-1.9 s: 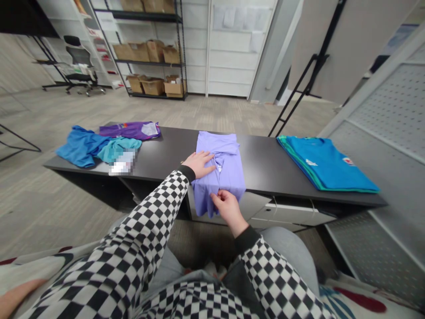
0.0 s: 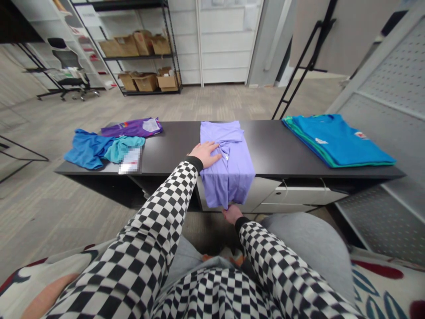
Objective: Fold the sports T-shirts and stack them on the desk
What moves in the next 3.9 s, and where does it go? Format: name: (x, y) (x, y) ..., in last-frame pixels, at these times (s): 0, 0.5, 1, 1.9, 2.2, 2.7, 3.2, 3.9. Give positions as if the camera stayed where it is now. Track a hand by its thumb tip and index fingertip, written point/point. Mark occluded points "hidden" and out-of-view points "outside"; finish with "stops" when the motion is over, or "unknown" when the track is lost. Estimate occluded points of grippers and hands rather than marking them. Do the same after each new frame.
lavender sports T-shirt: (226, 164) (225, 163) (225, 162) (225, 181) (225, 184) (226, 187) (225, 184) (227, 182)
left hand: (221, 155)/(219, 144) (202, 150)/(205, 142) (217, 193)/(212, 187) (214, 224)/(212, 222) (206, 231)/(204, 230) (207, 247)/(209, 236) (190, 239)/(204, 226) (188, 220)/(199, 216)
right hand: (221, 211)/(222, 213) (235, 208)/(240, 209) (239, 190)/(239, 188) (231, 231)/(230, 225) (246, 238)/(250, 222) (256, 246)/(252, 241) (266, 254)/(247, 237) (263, 229)/(254, 224)

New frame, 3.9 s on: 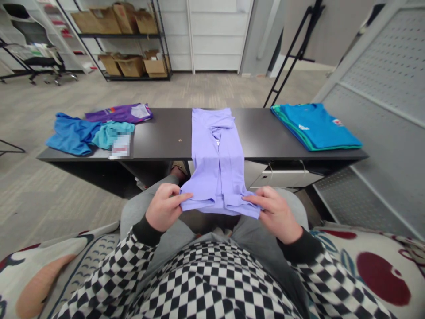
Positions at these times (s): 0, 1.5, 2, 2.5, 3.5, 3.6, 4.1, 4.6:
lavender sports T-shirt: (218, 163) (216, 138) (214, 125) (219, 134) (222, 167) (221, 154) (222, 150) (218, 143)
left hand: (182, 198)/(192, 195) (194, 105)/(194, 100) (201, 147)/(207, 137) (200, 161)/(206, 154) (203, 103)/(200, 104) (205, 108)/(203, 108) (203, 114)/(204, 113) (216, 124)/(218, 117)
right hand: (249, 203)/(242, 199) (229, 107)/(230, 101) (231, 140)/(225, 130) (236, 161)/(227, 150) (245, 106)/(243, 115) (237, 109)/(238, 117) (231, 116)/(234, 118) (227, 122)/(223, 118)

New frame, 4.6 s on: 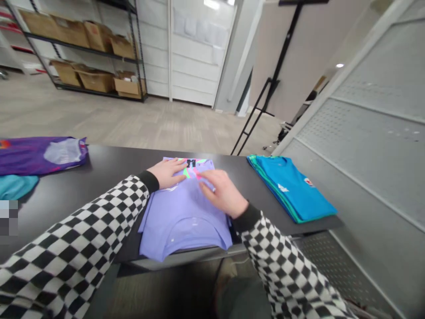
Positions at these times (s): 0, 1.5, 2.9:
lavender sports T-shirt: (187, 209) (140, 216) (163, 268)
left hand: (186, 177)/(190, 165) (96, 298)/(98, 259) outside/(114, 307)
right hand: (200, 187)/(195, 180) (137, 306)/(133, 289) (187, 266)/(175, 262)

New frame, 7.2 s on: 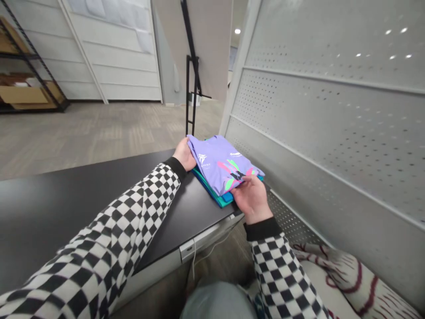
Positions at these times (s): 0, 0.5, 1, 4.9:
lavender sports T-shirt: (224, 162) (221, 164) (221, 166) (220, 176)
left hand: (192, 136)/(203, 136) (229, 183)/(208, 167) (230, 196)/(232, 196) (16, 234)/(28, 216)
right hand: (241, 178)/(244, 170) (249, 166)/(253, 164) (254, 177)/(262, 168) outside

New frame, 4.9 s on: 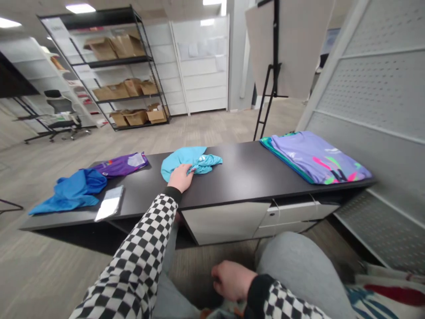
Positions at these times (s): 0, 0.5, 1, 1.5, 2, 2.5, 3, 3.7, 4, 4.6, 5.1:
light turquoise sports T-shirt: (190, 162) (197, 165) (194, 165) (200, 169) (207, 175) (210, 177) (203, 180) (180, 189) (179, 179) (152, 163) hidden
left hand: (194, 171)/(194, 166) (180, 162)/(181, 157) (195, 178)/(201, 169) (183, 165)/(187, 166) (193, 177)/(193, 171) (201, 184)/(203, 186) (175, 170)/(185, 177) (143, 141)/(147, 154) (114, 139)/(125, 138) outside unknown
right hand: (218, 287)/(217, 287) (220, 284)/(218, 289) (190, 260)/(182, 254) (217, 171)/(220, 178) (233, 166)/(236, 163) unknown

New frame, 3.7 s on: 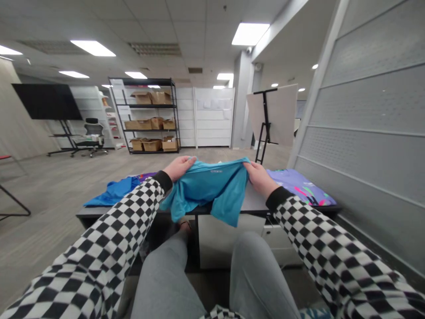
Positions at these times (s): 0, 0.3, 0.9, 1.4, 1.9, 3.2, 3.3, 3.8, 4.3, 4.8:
light turquoise sports T-shirt: (209, 188) (213, 179) (209, 167) (221, 152) (225, 201) (222, 208) (222, 208) (224, 207) (231, 205) (230, 206)
left hand: (198, 159)/(193, 167) (191, 157)/(191, 157) (169, 121)/(169, 124) (173, 95)/(165, 109) (187, 143)/(182, 147) (203, 175)/(204, 175) (206, 175)/(209, 175) (217, 181)/(211, 176) (217, 181)/(212, 175) (213, 179)/(210, 175)
right hand: (242, 160)/(241, 168) (245, 148)/(244, 156) (258, 117)/(253, 127) (289, 106)/(283, 117) (256, 145)/(262, 153) (234, 174)/(237, 176) (233, 173)/(236, 175) (226, 182)/(226, 176) (227, 182)/(227, 175) (229, 180)/(228, 176)

